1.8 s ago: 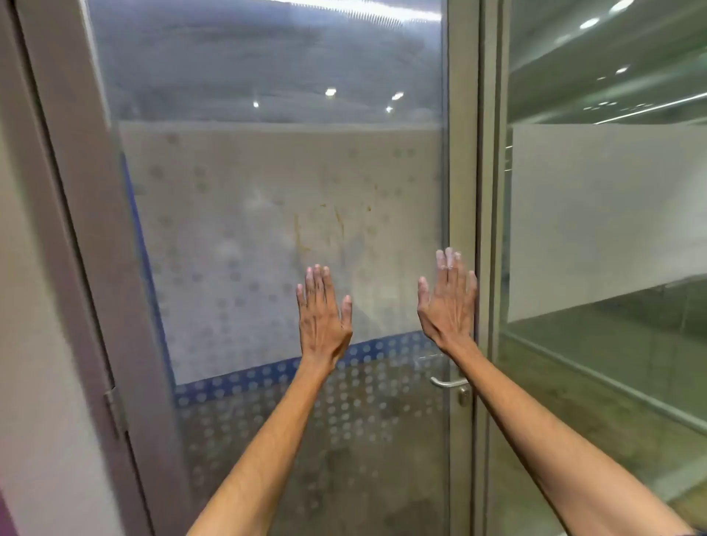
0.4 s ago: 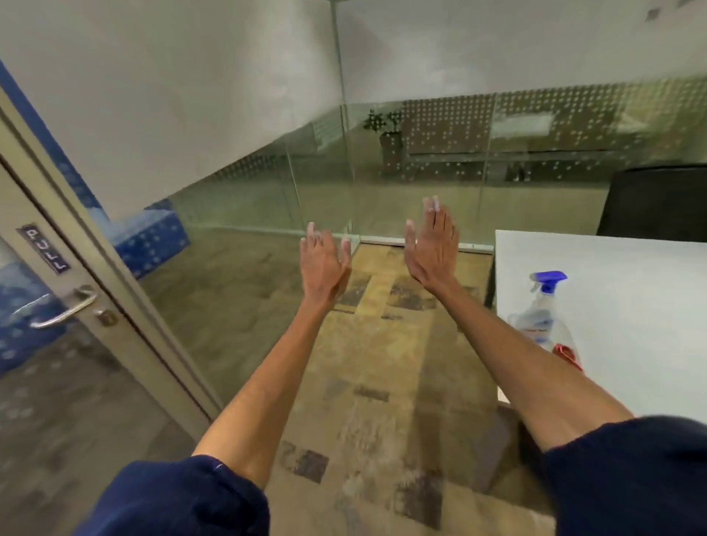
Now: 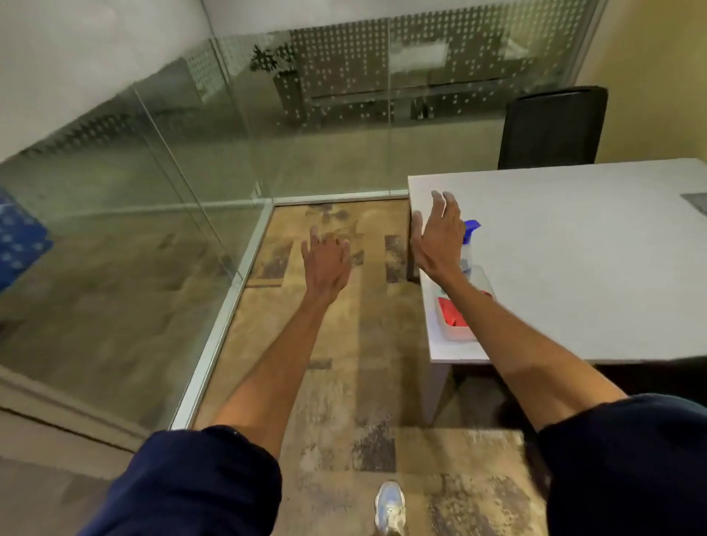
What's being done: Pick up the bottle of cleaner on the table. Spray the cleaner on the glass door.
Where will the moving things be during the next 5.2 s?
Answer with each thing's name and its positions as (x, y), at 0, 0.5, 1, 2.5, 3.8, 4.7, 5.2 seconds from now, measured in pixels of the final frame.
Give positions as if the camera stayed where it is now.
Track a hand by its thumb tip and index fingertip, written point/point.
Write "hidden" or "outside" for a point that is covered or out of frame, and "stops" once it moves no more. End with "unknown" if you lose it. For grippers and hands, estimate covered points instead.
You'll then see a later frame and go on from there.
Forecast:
clear spray bottle with blue nozzle: (466, 256) (466, 256) (466, 256) (398, 202) (70, 357) outside hidden
left hand: (343, 245)/(340, 249) (405, 256)/(398, 246) (443, 261)/(435, 250) (416, 221)/(377, 205) (122, 363)/(67, 353) outside outside
right hand: (420, 215)/(435, 199) (477, 249)/(487, 242) (460, 252)/(481, 234) (391, 188)/(393, 175) (14, 339)/(35, 320) outside unknown

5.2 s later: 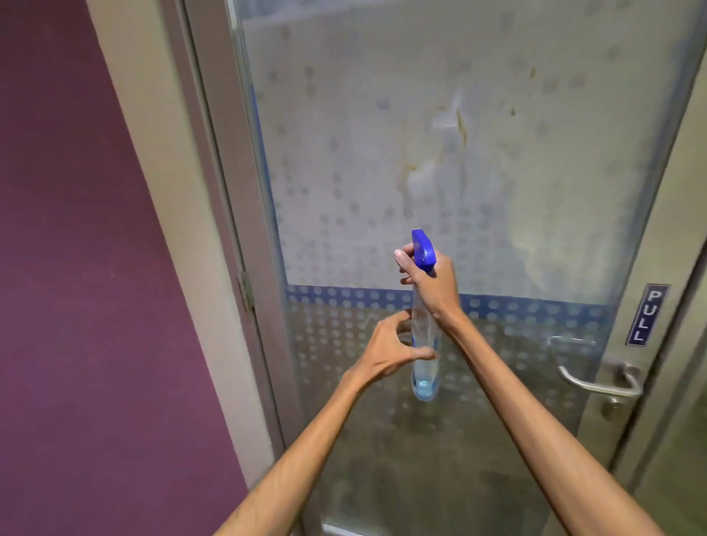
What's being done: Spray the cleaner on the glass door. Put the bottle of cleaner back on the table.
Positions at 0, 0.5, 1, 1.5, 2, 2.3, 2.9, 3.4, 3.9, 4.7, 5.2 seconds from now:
clear spray bottle with blue nozzle: (424, 320) (385, 246) (412, 205) (457, 202) (481, 215) (509, 208) (574, 196) (580, 245) (616, 308) outside outside
left hand: (434, 350)/(425, 321) (340, 206)/(335, 186) (353, 139)/(332, 108) (367, 143)/(339, 113) (367, 143)/(339, 114) (409, 158)/(383, 123) (477, 150)/(450, 112) (502, 185)/(482, 139) (618, 305)/(607, 261) outside outside
right hand: (398, 254)/(401, 259) (371, 180)/(371, 189) (413, 126)/(403, 126) (457, 109)/(454, 128) (482, 125)/(477, 141) (515, 115)/(508, 135) (592, 105)/(586, 125) (577, 149)/(572, 165) (614, 200)/(594, 218) outside outside

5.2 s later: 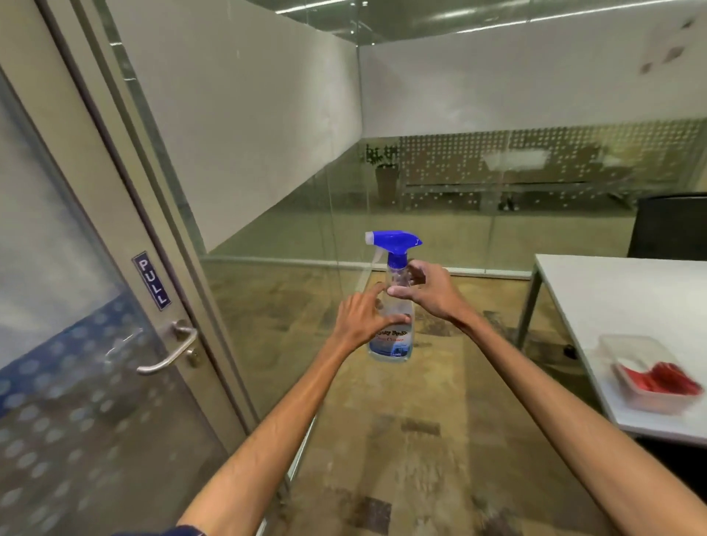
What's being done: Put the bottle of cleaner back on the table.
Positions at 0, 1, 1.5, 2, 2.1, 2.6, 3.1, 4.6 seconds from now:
clear spray bottle with blue nozzle: (394, 301) (677, 319) outside outside outside outside outside outside
left hand: (412, 314)/(390, 283) (682, 337)/(648, 306) outside outside outside outside outside (654, 335)/(645, 330)
right hand: (388, 294)/(395, 280) (673, 312)/(670, 293) outside outside outside outside outside (706, 333)/outside

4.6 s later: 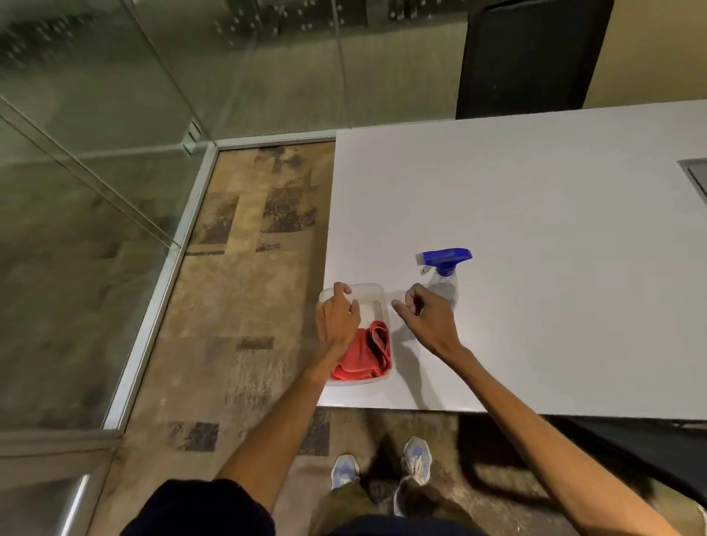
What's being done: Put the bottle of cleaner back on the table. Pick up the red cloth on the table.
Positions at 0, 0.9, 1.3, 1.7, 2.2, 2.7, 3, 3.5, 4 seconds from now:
red cloth: (363, 353) (357, 335) (339, 308) (329, 303) (300, 294) (224, 313) (143, 348) outside outside
left hand: (353, 301)/(347, 293) (335, 322)/(329, 316) (291, 293)/(305, 307) (296, 297)/(285, 286) (272, 274)/(270, 259) (175, 301)/(161, 292) (73, 356)/(51, 353) outside unknown
right hand: (397, 301)/(413, 311) (376, 325)/(379, 315) (376, 302)/(363, 295) (374, 307)/(355, 292) (316, 295)/(325, 262) (246, 283)/(253, 282) (157, 302)/(167, 288) outside outside

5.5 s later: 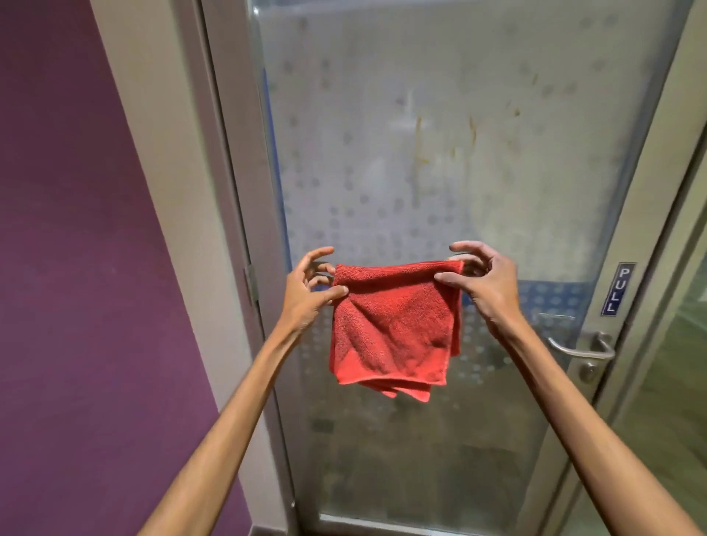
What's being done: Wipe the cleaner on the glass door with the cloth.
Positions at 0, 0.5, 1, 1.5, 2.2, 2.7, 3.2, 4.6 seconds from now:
red cloth: (395, 326) (350, 260) (376, 154) (390, 143) (401, 95) (404, 151) (410, 108) (455, 81)
left hand: (344, 293)/(331, 254) (316, 226)/(303, 194) (327, 136)/(338, 127) (356, 110)/(360, 104) (316, 121)/(302, 93) (317, 127)/(302, 99) (323, 134)/(314, 104) (360, 118)/(344, 88)
right hand: (436, 280)/(451, 250) (398, 222)/(411, 199) (417, 102)/(428, 78) (419, 107)/(415, 87) (370, 84)/(388, 49) (384, 150)/(392, 118) (372, 120)/(396, 77) (415, 75)/(444, 37)

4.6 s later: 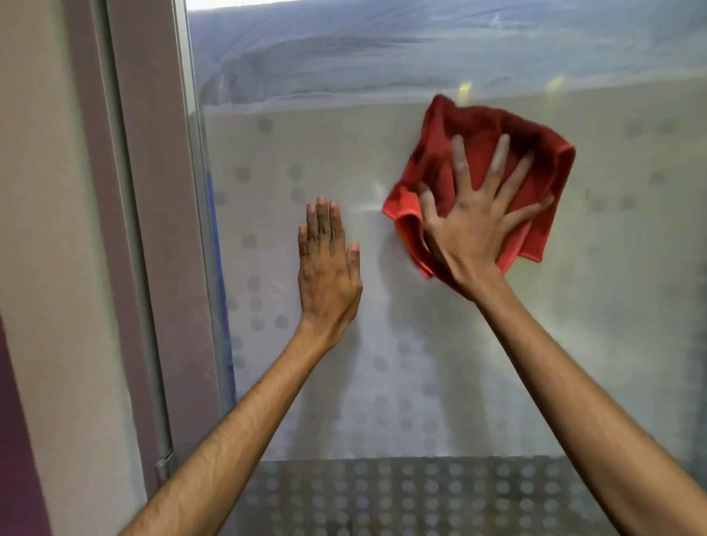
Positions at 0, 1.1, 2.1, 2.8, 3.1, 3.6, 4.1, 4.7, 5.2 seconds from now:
red cloth: (478, 193) (521, 195) (637, 170) (620, 218) (600, 174) (474, 155) (400, 171) (417, 340) (448, 170)
left hand: (345, 240)/(321, 202) (413, 258)/(393, 219) (443, 247)/(414, 209) (451, 247)/(425, 207) (449, 237)/(421, 194) (345, 214)/(323, 175) (301, 264)/(278, 229) (305, 297)/(286, 262) (337, 257)/(318, 220)
right hand: (421, 186)/(458, 140) (472, 198)/(494, 147) (578, 156)/(613, 122) (571, 222)/(597, 177) (533, 166)/(577, 123) (400, 159)/(438, 102) (346, 190)/(356, 145) (383, 362)/(375, 320) (387, 173)/(411, 128)

